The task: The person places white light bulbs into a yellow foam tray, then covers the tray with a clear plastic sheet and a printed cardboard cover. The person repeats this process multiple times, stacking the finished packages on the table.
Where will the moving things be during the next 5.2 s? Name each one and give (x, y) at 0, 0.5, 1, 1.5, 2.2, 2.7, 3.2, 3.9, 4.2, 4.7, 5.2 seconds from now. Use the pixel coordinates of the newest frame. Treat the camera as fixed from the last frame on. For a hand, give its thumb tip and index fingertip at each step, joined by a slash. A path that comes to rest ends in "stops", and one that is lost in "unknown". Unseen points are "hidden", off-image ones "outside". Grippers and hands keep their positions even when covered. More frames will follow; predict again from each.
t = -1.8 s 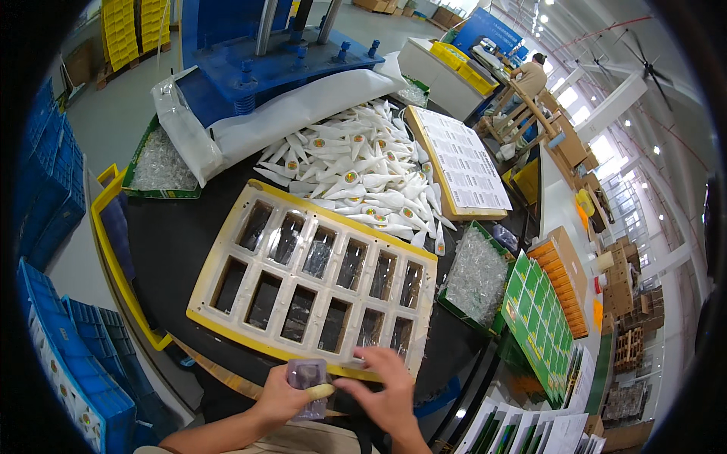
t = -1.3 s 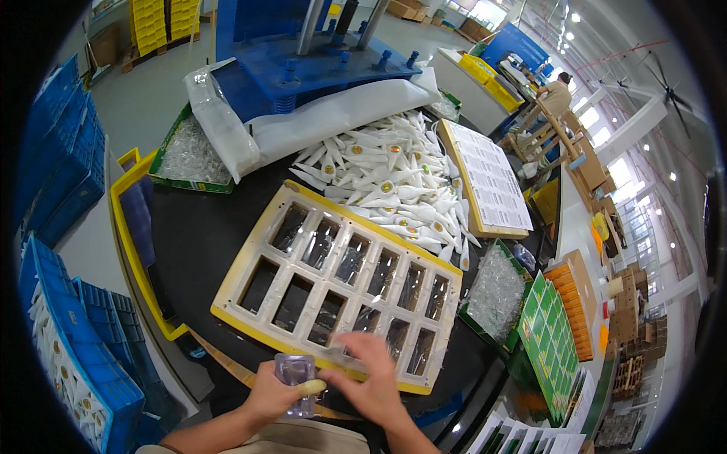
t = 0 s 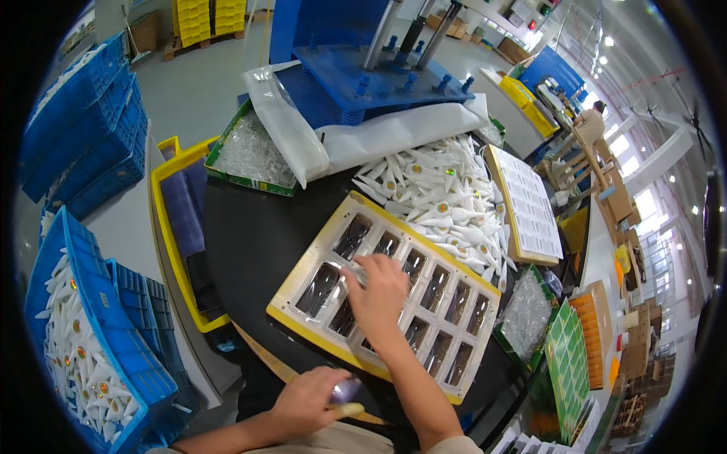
white bulb-shaped tube: hidden hidden hidden hidden (443, 274) (434, 286) stops
white bulb-shaped tube: hidden hidden hidden hidden (488, 258) (478, 313) stops
white bulb-shaped tube: hidden hidden hidden hidden hidden hidden (428, 208) (354, 231) stops
left hand: (354, 408)/(349, 378) (359, 409)/(376, 391) (383, 398)/(391, 382) (430, 243)/(434, 238) (435, 281)/(446, 269) (416, 262)/(429, 255) (416, 216)/(421, 206) (353, 261)/(354, 237) (385, 221)/(389, 207) (378, 213)/(384, 205) (303, 306)/(313, 285)
right hand: (353, 273)/(363, 264) (394, 352)/(419, 319) (415, 348)/(427, 321) (471, 266)/(472, 260) (485, 270)/(489, 259) (485, 288)/(486, 276) (423, 273)/(415, 261) (396, 268)/(404, 248) (420, 225)/(424, 214) (432, 236)/(434, 227) (369, 315)/(356, 296)

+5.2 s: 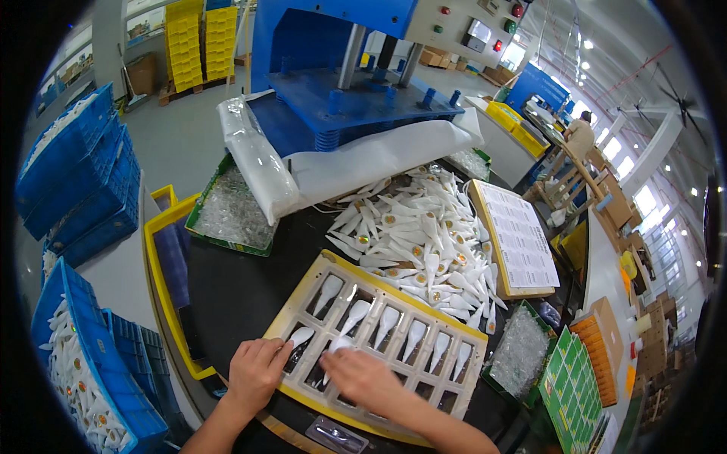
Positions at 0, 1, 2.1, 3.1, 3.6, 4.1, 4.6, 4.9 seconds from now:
white bulb-shaped tube: (337, 348) (329, 360) stops
white bulb-shaped tube: hidden (374, 367) (360, 375) stops
handful of small clear caps: hidden hidden hidden hidden hidden hidden (251, 212) (250, 243)
left hand: (279, 361)/(286, 342) (321, 405)/(320, 367) (372, 402)/(387, 393) (405, 452)/(426, 431) (393, 418)/(412, 402) (258, 231)/(261, 222) (249, 217)/(258, 212) (262, 249)/(267, 240)
right hand: (345, 368)/(331, 351) (372, 386)/(382, 383) (413, 411)/(421, 400) (458, 405)/(463, 394) (493, 361)/(508, 348) (517, 355)/(518, 350) (513, 359)/(516, 353) (510, 354)/(511, 350)

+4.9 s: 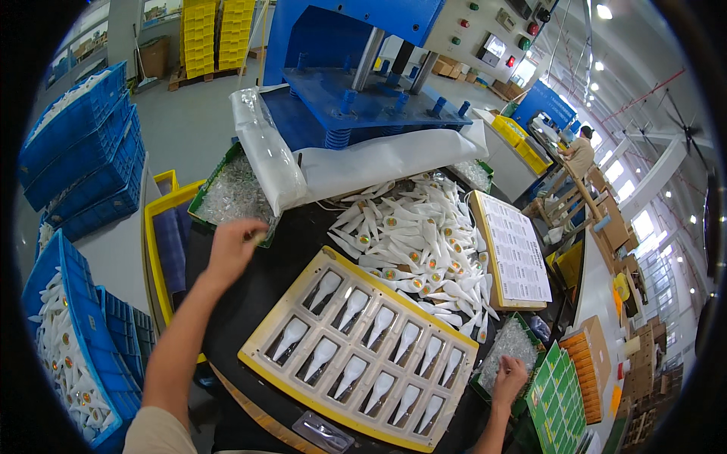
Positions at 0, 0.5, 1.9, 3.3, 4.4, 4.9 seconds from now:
handful of small clear caps: (252, 234) (290, 338) (303, 353) (293, 352) (412, 364) (446, 363)
handful of small clear caps: (504, 362) (371, 325) (353, 374) (399, 346) (418, 413) (449, 414)
left hand: (263, 241)/(269, 232) (299, 344)/(305, 335) (307, 359)/(314, 351) (295, 362)/(304, 348) (407, 375)/(423, 364) (436, 374)/(453, 359)
right hand: (498, 364)/(500, 360) (367, 327)/(366, 318) (347, 375)/(351, 365) (395, 348)/(400, 340) (415, 412)/(419, 405) (452, 408)/(455, 403)

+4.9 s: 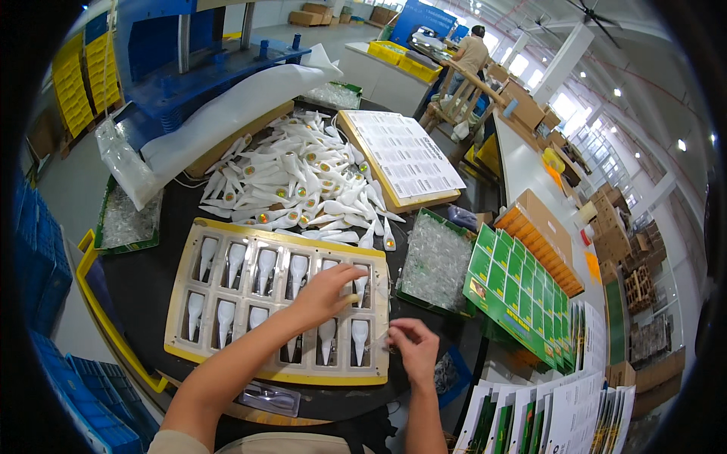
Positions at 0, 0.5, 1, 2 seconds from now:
stack of clear plastic blisters: (269, 398) (277, 401) (283, 402) (296, 438)
handful of small clear caps: (392, 336) (400, 321) hidden hidden
left hand: (353, 299)/(362, 277) (273, 413)/(269, 393) (270, 409)/(282, 391) (303, 448)/(318, 442)
right hand: (392, 329)/(393, 322) (398, 318)/(400, 314) (445, 336)/(447, 327) (494, 345)/(506, 331)

